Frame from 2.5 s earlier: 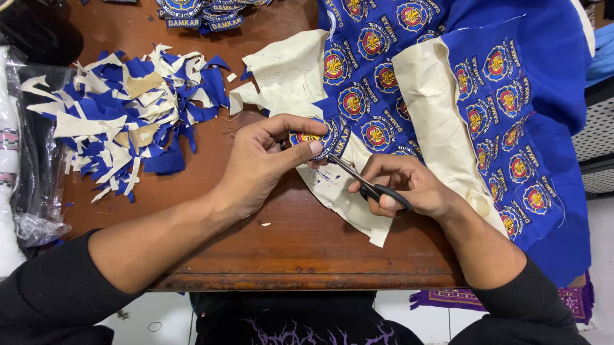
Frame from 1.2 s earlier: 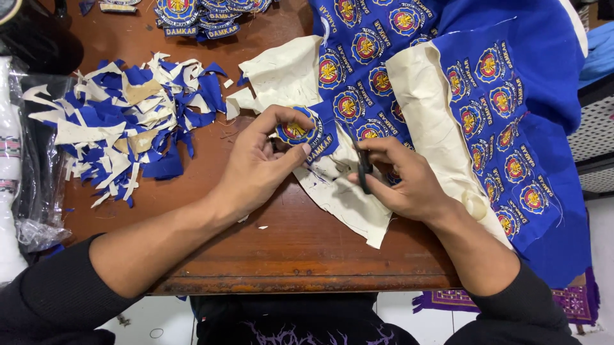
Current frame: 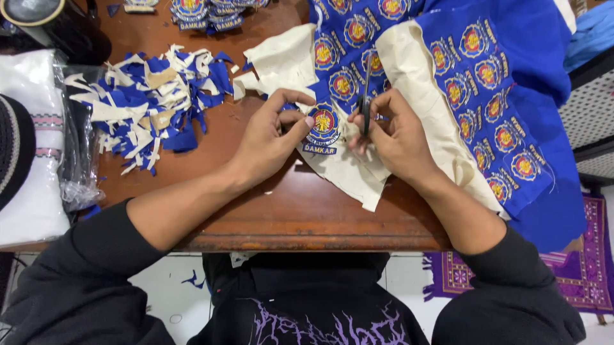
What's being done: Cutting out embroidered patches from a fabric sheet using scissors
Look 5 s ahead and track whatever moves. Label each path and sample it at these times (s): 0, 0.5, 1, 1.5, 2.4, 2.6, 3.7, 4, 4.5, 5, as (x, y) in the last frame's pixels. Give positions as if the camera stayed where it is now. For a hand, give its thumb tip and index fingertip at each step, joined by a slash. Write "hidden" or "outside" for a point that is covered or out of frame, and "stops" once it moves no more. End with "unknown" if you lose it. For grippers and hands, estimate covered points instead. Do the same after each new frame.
black-handled scissors: (366, 98) (368, 86) (357, 96) (338, 108) (337, 112) (345, 107) (344, 114) (348, 116) (346, 122) (345, 124)
embroidered DAMKAR patch: (322, 127) (333, 140) (341, 151) (335, 140) (335, 141) (339, 133) (312, 126) (314, 124) stops
left hand: (311, 121)/(312, 101) (322, 135)/(308, 123) (328, 149)/(321, 141) (331, 143)/(310, 125) (314, 125)/(322, 138) (309, 118)/(317, 116) (308, 132)/(321, 117) (301, 123)/(322, 105) (298, 119)/(321, 98) (301, 123)/(324, 103)
right hand: (357, 118)/(367, 116) (347, 133)/(352, 128) (360, 118)/(354, 142) (338, 147)/(344, 157) (345, 135)/(357, 161) (350, 127)/(366, 149) (349, 131)/(362, 105) (357, 133)/(372, 98) (362, 128)/(344, 111) (361, 129)/(343, 117)

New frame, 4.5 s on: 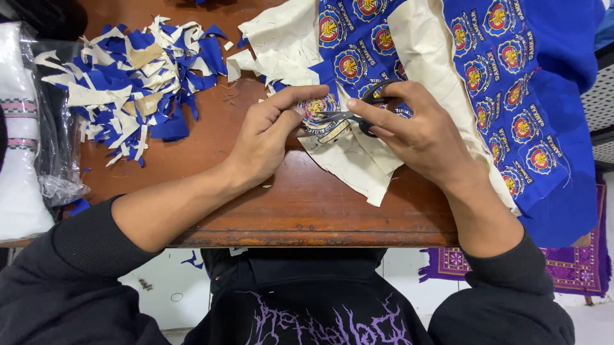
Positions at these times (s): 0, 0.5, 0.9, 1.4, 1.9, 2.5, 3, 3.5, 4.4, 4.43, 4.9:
black-handled scissors: (355, 112) (354, 114) (359, 102) (355, 109) (354, 111) (351, 118) (352, 117) (351, 116) (347, 131) (347, 129) (336, 134)
embroidered DAMKAR patch: (321, 112) (323, 114) (323, 115) (318, 106) (319, 109) (318, 114) (309, 109) (311, 114) (308, 118) stops
left hand: (301, 108)/(328, 85) (305, 113)/(331, 90) (307, 114)/(334, 92) (300, 107)/(323, 78) (311, 128)/(324, 89) (319, 108)/(323, 105) (283, 96)/(298, 86) (296, 110)/(310, 117) (307, 114)/(303, 109) stops
right hand: (372, 118)/(353, 100) (371, 120)/(352, 106) (363, 120)/(361, 89) (373, 113)/(356, 97) (367, 118)/(353, 98) (365, 123)/(348, 103) (367, 125)/(349, 105) (367, 126)/(351, 103) (360, 146)/(357, 120) (359, 145)/(354, 120) (347, 149)/(341, 134)

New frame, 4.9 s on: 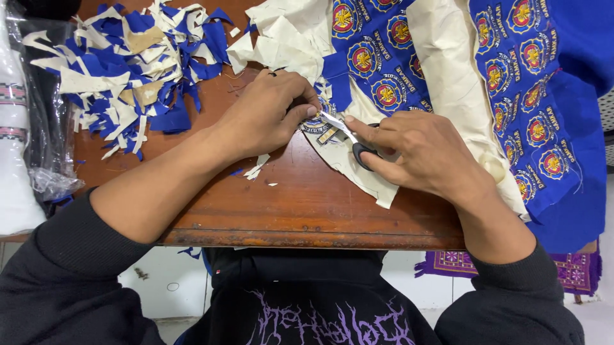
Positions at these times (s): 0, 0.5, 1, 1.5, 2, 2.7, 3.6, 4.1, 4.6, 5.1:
black-handled scissors: (348, 134) (342, 135) (338, 136) (347, 132) (349, 130) (350, 131) (367, 110) (366, 111) (361, 115) (365, 111)
embroidered DAMKAR patch: (316, 117) (316, 117) (317, 116) (316, 114) (316, 113) (320, 121) (316, 91) (322, 109) (323, 114) (320, 115)
left hand: (316, 110)/(314, 105) (315, 108)/(313, 106) (316, 108)/(312, 105) (294, 78)/(271, 93) (298, 95)/(289, 90) (325, 139)/(321, 95) (314, 90)/(328, 98) (323, 106)/(338, 95) (323, 109)/(338, 102) (320, 108)/(333, 104)
right hand: (359, 151)/(353, 134) (354, 152)/(341, 127) (351, 152)/(334, 134) (360, 146)/(344, 119) (360, 142)/(344, 117) (362, 143)/(346, 119) (377, 123)/(368, 100) (374, 127)/(367, 102) (369, 130)/(363, 104) (370, 131)/(366, 101)

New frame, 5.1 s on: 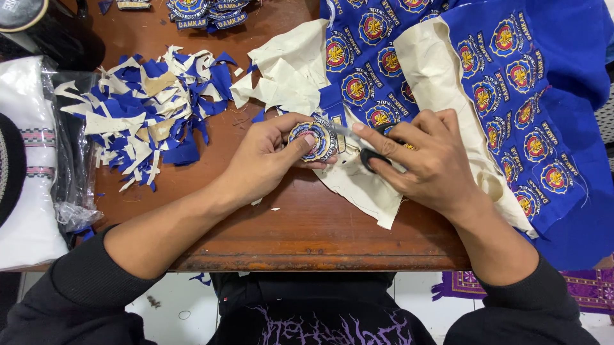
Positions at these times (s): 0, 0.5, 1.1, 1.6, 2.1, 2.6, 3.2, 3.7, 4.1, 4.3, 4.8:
black-handled scissors: (357, 137) (356, 140) (352, 145) (392, 133) (380, 101) (357, 130) (369, 117) (364, 127) (367, 125) (364, 135) (365, 135)
embroidered DAMKAR patch: (315, 143) (318, 147) (317, 150) (326, 168) (329, 165) (332, 174) (334, 166) (338, 160) (340, 164) (334, 167) (334, 183)
left hand: (315, 137)/(327, 132) (316, 142)/(327, 138) (318, 140)/(326, 145) (325, 167)/(339, 145) (328, 163)/(330, 141) (336, 176)/(330, 163) (335, 167)/(334, 150) (329, 175)/(328, 159) (339, 174)/(344, 145) (338, 175)/(344, 148) (340, 177)/(342, 172)
right hand: (364, 154)/(357, 128) (364, 152)/(355, 129) (361, 160)/(351, 133) (381, 136)/(407, 140) (363, 154)/(359, 134) (345, 158)/(345, 152) (348, 157)/(352, 152) (346, 161)/(348, 153) (348, 168)/(356, 164) (344, 172)/(353, 167) (345, 166)/(355, 163)

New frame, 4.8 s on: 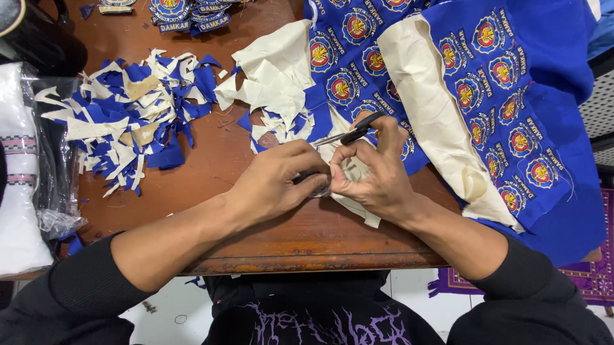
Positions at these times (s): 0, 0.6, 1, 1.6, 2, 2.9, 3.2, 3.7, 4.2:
black-handled scissors: (348, 135) (354, 105) (341, 130) (337, 152) (337, 154) (335, 158) (336, 154) (341, 145) (336, 151)
embroidered DAMKAR patch: (319, 184) (317, 147) (304, 150) (294, 153) (296, 156) (299, 166) (301, 163) (296, 136) (297, 140)
left hand: (325, 178)/(327, 173) (309, 152)/(316, 131) (300, 147)/(297, 146) (291, 143)/(294, 136) (291, 134)/(290, 136) (280, 143)/(294, 146) (285, 139)/(295, 145) (286, 123)/(285, 129) (289, 127)/(290, 133)
right hand: (330, 166)/(339, 163) (367, 133)/(370, 125) (348, 140)/(361, 114) (349, 166)/(339, 140) (349, 165)/(340, 145) (346, 170)/(337, 150) (350, 163)/(338, 144) (350, 159)/(344, 138) (342, 164)/(336, 143)

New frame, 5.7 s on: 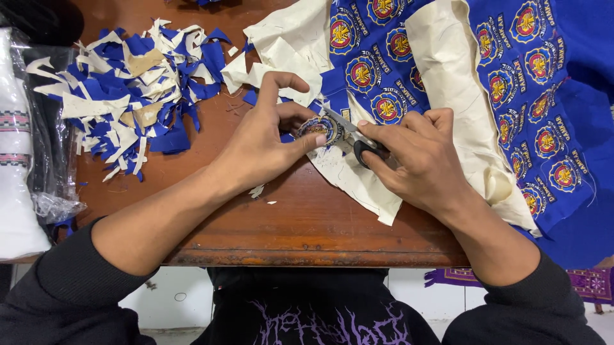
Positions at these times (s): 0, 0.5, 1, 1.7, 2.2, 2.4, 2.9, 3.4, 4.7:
black-handled scissors: (354, 135) (365, 130) (362, 120) (368, 119) (360, 119) (358, 120) (355, 125) (354, 129) (376, 125)
embroidered DAMKAR patch: (321, 129) (312, 109) (318, 119) (324, 124) (318, 118) stops
left hand: (326, 139)/(304, 95) (302, 111)/(303, 74) (313, 120)/(312, 104) (319, 129)/(310, 106) (311, 122)/(294, 104) (315, 126)/(297, 113) (316, 130)/(327, 107) (312, 121)/(315, 120) (310, 121)/(313, 118)
right hand: (363, 147)/(362, 129) (363, 158)/(376, 113) (368, 135)/(360, 109) (369, 132)/(368, 103) (368, 135)/(359, 109) (365, 138)/(357, 111) (363, 138)/(357, 116) (363, 143)/(355, 119) (379, 133)/(374, 105)

